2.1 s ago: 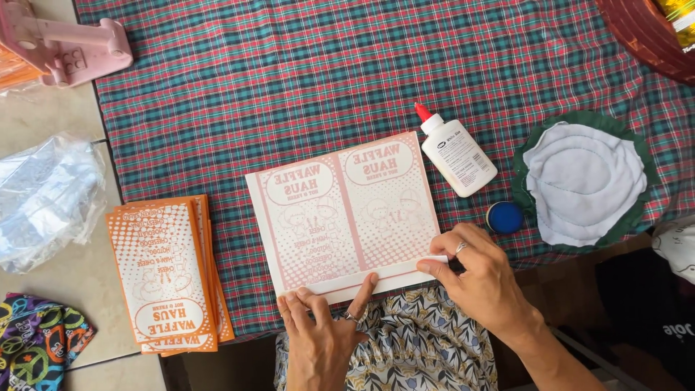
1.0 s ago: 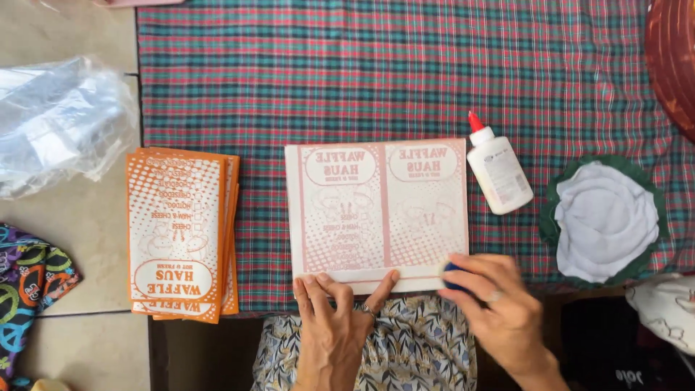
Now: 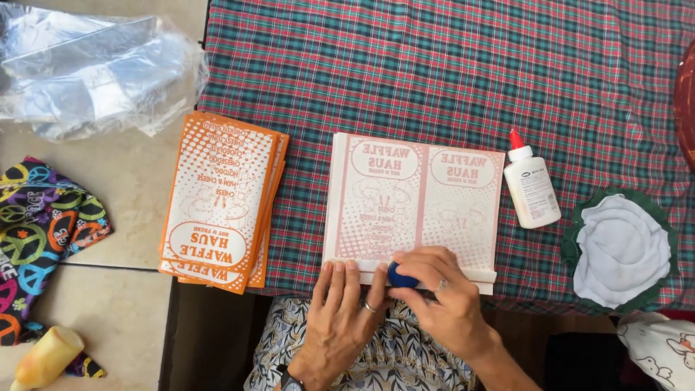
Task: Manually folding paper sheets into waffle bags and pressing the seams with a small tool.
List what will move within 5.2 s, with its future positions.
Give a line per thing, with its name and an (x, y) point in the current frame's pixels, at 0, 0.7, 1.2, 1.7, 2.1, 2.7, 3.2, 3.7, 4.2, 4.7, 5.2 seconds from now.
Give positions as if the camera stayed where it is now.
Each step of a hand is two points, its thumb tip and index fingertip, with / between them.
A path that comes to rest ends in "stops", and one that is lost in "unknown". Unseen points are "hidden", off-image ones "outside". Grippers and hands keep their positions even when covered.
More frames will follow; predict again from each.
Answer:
small round blue-lidded jar: (402, 275) (389, 275) (371, 271) (324, 255) (336, 258) (316, 246) (299, 237) stops
orange-printed Waffle Haus paper sheet: (418, 207) (415, 210) (417, 211) (422, 213) (424, 206) (427, 206) (429, 210) (430, 214) (400, 221) (412, 188) (409, 189)
left hand: (396, 300)/(383, 269) (383, 296)/(380, 272) (391, 292)/(373, 267) (329, 269)/(317, 249) (344, 272)/(332, 255) (318, 254)/(315, 228) (347, 273)/(345, 262) (353, 265)/(352, 262) (341, 274)/(353, 262) (411, 269)/(420, 254) (421, 276)/(419, 264)
right hand: (386, 289)/(398, 268) (373, 293)/(388, 255) (406, 291)/(405, 274) (410, 284)/(408, 274) (412, 282)/(410, 272) (415, 282)/(412, 272) (415, 283)/(413, 274) (400, 276)/(406, 266) (436, 270)/(435, 268) (472, 276)/(477, 268) (458, 277)/(461, 270)

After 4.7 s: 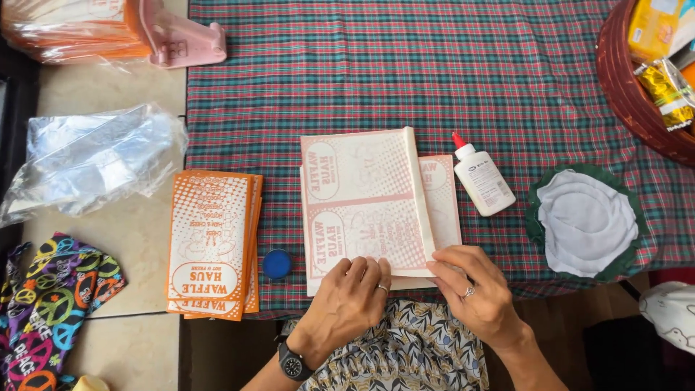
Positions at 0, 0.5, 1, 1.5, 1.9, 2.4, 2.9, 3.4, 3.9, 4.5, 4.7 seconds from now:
left hand: (377, 275)/(383, 260) (396, 281)/(392, 271) (409, 269)/(409, 276) (416, 271)/(406, 272) (414, 269)/(406, 273) (412, 268)/(406, 267) (411, 266)/(404, 268) (349, 282)/(336, 278) (333, 267)/(325, 270) (331, 267)/(318, 274) (331, 267)/(317, 274)
right hand: (432, 271)/(431, 263) (427, 276)/(427, 269) (438, 277)/(440, 267) (434, 269)/(439, 268) (431, 269)/(439, 270) (439, 265)/(451, 259) (440, 288)/(430, 282) (405, 308)/(399, 280) (402, 305)/(398, 278) (408, 297)/(398, 276) (417, 293)/(399, 276)

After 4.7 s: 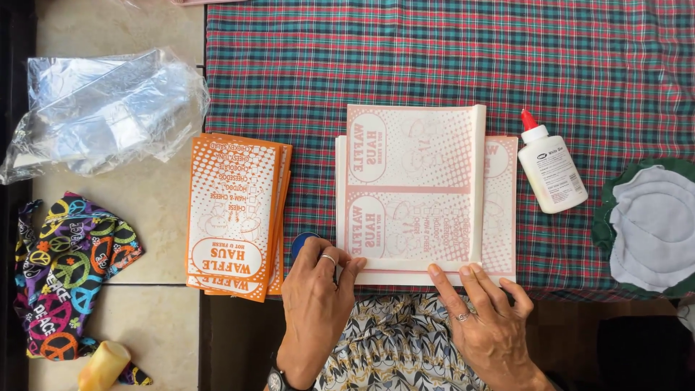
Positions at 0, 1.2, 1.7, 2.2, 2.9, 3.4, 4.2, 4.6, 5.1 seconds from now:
small round blue-lidded jar: (304, 245) (304, 245) (304, 245) (294, 246) (311, 281) (360, 284) (372, 279) (421, 287) (433, 286)
left hand: (360, 258)/(344, 264) (374, 280)/(376, 261) (349, 262)/(354, 257) (319, 250)/(306, 229) (332, 277)/(326, 262) (384, 273)/(377, 264) (382, 280)/(388, 260) (448, 289)/(439, 267) (437, 304)/(451, 281)
right hand: (451, 292)/(435, 273) (455, 291)/(419, 272) (448, 291)/(420, 273) (458, 293)/(421, 275) (460, 295)/(424, 275) (486, 298)/(484, 265) (495, 295)/(480, 261) (498, 295)/(482, 264) (465, 305)/(467, 265)

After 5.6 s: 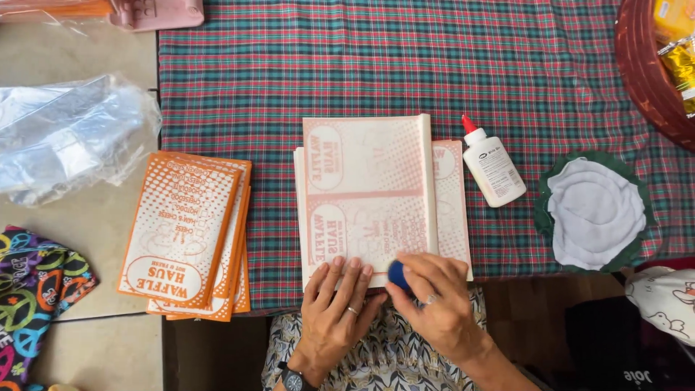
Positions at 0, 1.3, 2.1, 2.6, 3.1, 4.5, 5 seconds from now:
small round blue-lidded jar: (400, 274) (440, 168) (465, 173) stops
orange-printed Waffle Haus paper sheet: (369, 195) (362, 207) (354, 254) (349, 301) (364, 291) (382, 309) (397, 182)
left hand: (386, 297)/(370, 270) (408, 300)/(419, 284) (424, 322)/(410, 318) (384, 266)/(375, 229) (366, 258)/(357, 256) (379, 286)/(369, 286) (374, 262)/(377, 262)
right hand: (384, 283)/(399, 269) (418, 169)/(435, 160) (413, 233)/(409, 215) (402, 281)/(392, 260) (434, 306)/(419, 283) (424, 311)/(428, 285) (438, 257)/(446, 251)

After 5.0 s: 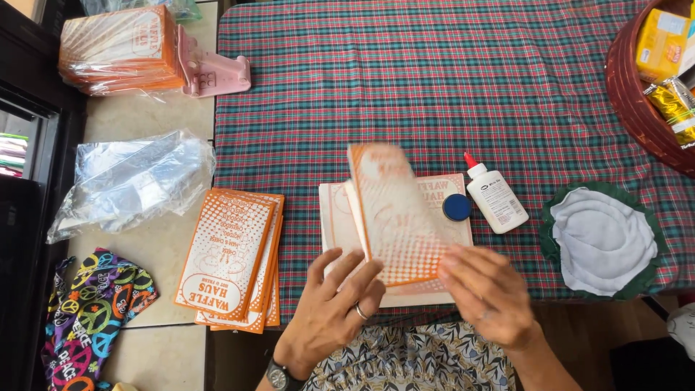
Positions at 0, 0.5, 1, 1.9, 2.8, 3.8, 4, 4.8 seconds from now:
small round blue-lidded jar: (457, 207) (457, 207) (457, 207) (456, 207) (477, 261) (404, 225) (409, 271) (451, 267)
orange-printed Waffle Haus paper sheet: (399, 217) (391, 238) (390, 238) (391, 241) (388, 242) (386, 242) (392, 243) (391, 238)
left hand: (379, 285)/(381, 285) (376, 305)/(378, 295) (378, 299)/(378, 291) (377, 290)/(382, 273) (375, 293)/(379, 272) (375, 291)/(378, 257) (378, 293)/(382, 261) (379, 290)/(365, 235)
right hand: (438, 283)/(443, 277) (429, 290)/(420, 282) (428, 290)/(418, 283) (450, 219)/(459, 211) (471, 270)/(475, 250) (395, 238)/(401, 215) (401, 287)/(405, 258) (442, 278)/(451, 259)

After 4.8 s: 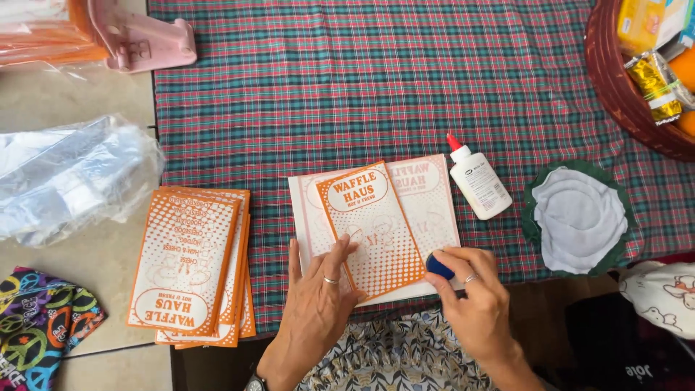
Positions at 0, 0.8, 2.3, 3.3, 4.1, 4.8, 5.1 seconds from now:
small round blue-lidded jar: (439, 265) (397, 294) (514, 241) stops
orange-printed Waffle Haus paper sheet: (371, 234) (368, 233) (201, 251) (197, 262) stops
left hand: (362, 289)/(344, 236) (359, 294)/(356, 277) (168, 222)/(160, 224) (332, 305)/(316, 273) (332, 303)/(308, 270) (332, 307)/(313, 287) (331, 307)/(314, 288)
right hand: (427, 273)/(436, 253) (385, 302)/(386, 282) (455, 276)/(456, 258) (445, 291)/(456, 269) (444, 290)/(458, 272) stops

